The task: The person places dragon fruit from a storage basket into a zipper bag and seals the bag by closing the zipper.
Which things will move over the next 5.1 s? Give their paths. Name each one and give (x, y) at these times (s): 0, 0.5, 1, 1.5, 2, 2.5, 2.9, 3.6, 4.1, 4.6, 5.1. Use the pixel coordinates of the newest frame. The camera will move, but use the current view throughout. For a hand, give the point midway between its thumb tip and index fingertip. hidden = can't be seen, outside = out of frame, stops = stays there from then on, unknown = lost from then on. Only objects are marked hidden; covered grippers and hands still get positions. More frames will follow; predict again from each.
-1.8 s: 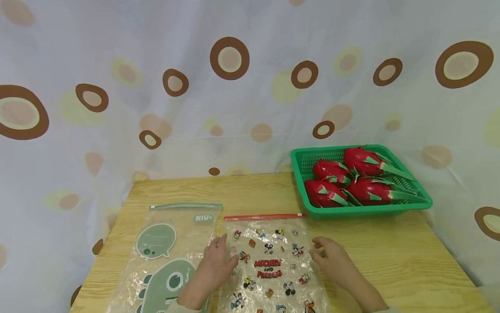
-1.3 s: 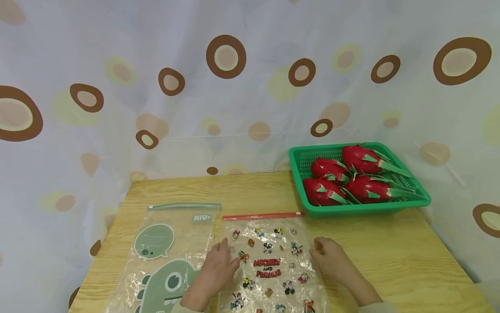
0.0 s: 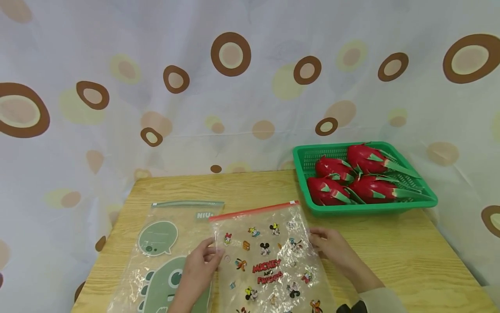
clear Mickey zipper bag with red zip: (268, 270) (268, 259) (272, 254) (274, 254) (271, 254) (268, 259) (258, 254) (259, 245) (268, 243) (278, 239) (281, 238)
left hand: (228, 240) (227, 238) (220, 230) (211, 218) (238, 209) (244, 212) (240, 210) (258, 199) (273, 198) (277, 194) (276, 193)
right hand: (311, 229) (309, 216) (306, 205) (300, 199) (293, 195) (288, 197) (282, 191) (272, 198) (274, 195) (277, 194) (286, 196)

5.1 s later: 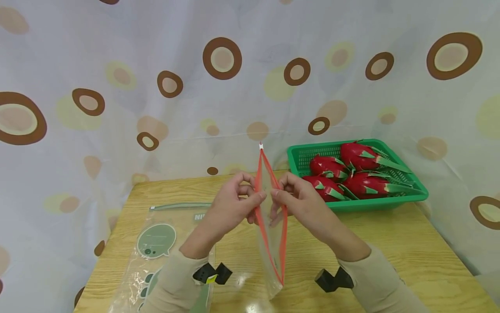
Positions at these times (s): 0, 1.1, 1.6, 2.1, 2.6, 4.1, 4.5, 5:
clear Mickey zipper bag with red zip: (273, 233) (272, 227) (271, 227) (267, 229) (266, 224) (258, 223) stops
left hand: (268, 190) (238, 195) (227, 198) (225, 204) (234, 200) (240, 187) stops
right hand: (278, 192) (298, 187) (304, 188) (309, 191) (303, 190) (323, 177) (322, 180) (319, 186)

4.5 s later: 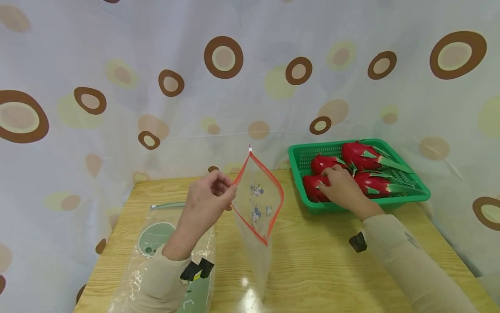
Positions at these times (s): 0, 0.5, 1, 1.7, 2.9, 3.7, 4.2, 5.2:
red dragon fruit: (319, 189) (318, 187) (317, 186) (318, 186) (323, 177) (318, 163) (309, 152) (302, 128)
left hand: (240, 187) (241, 188) (242, 187) (243, 187) (243, 188) (244, 188) (246, 189) (251, 189)
right hand: (323, 180) (321, 185) (321, 187) (322, 188) (327, 177) (323, 159) (317, 147) (320, 128)

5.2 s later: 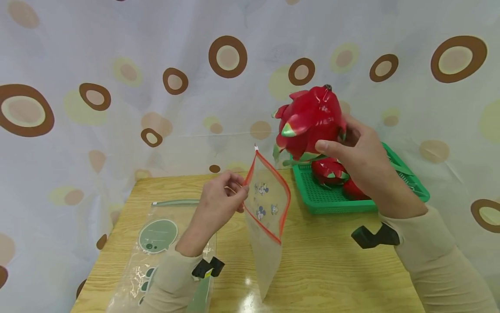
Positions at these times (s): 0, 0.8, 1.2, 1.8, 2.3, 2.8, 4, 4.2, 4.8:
clear Mickey zipper bag with red zip: (266, 226) (264, 231) (265, 235) (265, 237) (268, 238) (268, 240) (274, 245) (277, 247) (280, 247)
red dragon fruit: (311, 124) (290, 152) (283, 166) (274, 187) (273, 192) (269, 200) (272, 208) (274, 209) (273, 204)
left hand: (254, 187) (253, 186) (251, 185) (248, 184) (250, 189) (250, 188) (253, 189) (256, 192) (253, 202)
right hand: (323, 127) (308, 149) (301, 159) (284, 184) (283, 184) (276, 188) (270, 193) (272, 195) (274, 187)

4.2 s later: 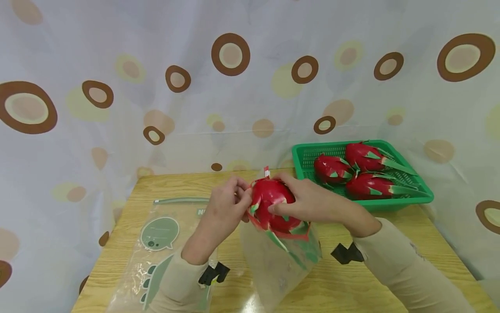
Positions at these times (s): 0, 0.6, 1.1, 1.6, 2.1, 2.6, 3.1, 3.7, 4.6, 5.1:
clear Mickey zipper bag with red zip: (279, 247) (282, 246) (284, 247) (280, 248) (279, 249) (273, 246) (271, 247) (271, 240) (275, 242) (271, 234)
red dragon fruit: (276, 209) (275, 203) (276, 203) (277, 203) (275, 204) (271, 204) (270, 213) (270, 203) (269, 228) (263, 222)
left hand: (259, 191) (255, 201) (266, 203) (265, 203) (265, 203) (261, 194) (250, 195) (262, 192) (257, 199) (251, 197)
right hand: (274, 194) (277, 186) (277, 184) (279, 182) (279, 182) (274, 190) (271, 201) (270, 191) (269, 200) (282, 188)

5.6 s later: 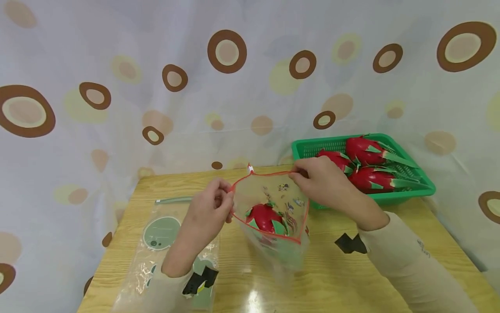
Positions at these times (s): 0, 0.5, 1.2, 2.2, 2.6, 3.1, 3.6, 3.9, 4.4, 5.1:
red dragon fruit: (373, 180) (373, 180) (373, 180) (367, 181) (365, 180) (364, 180) (364, 180) (364, 180) (362, 175) (353, 170)
right hand: (294, 179) (296, 176) (292, 186) (369, 173) (369, 176) (366, 179) (365, 179) (364, 178) (363, 175) (353, 167)

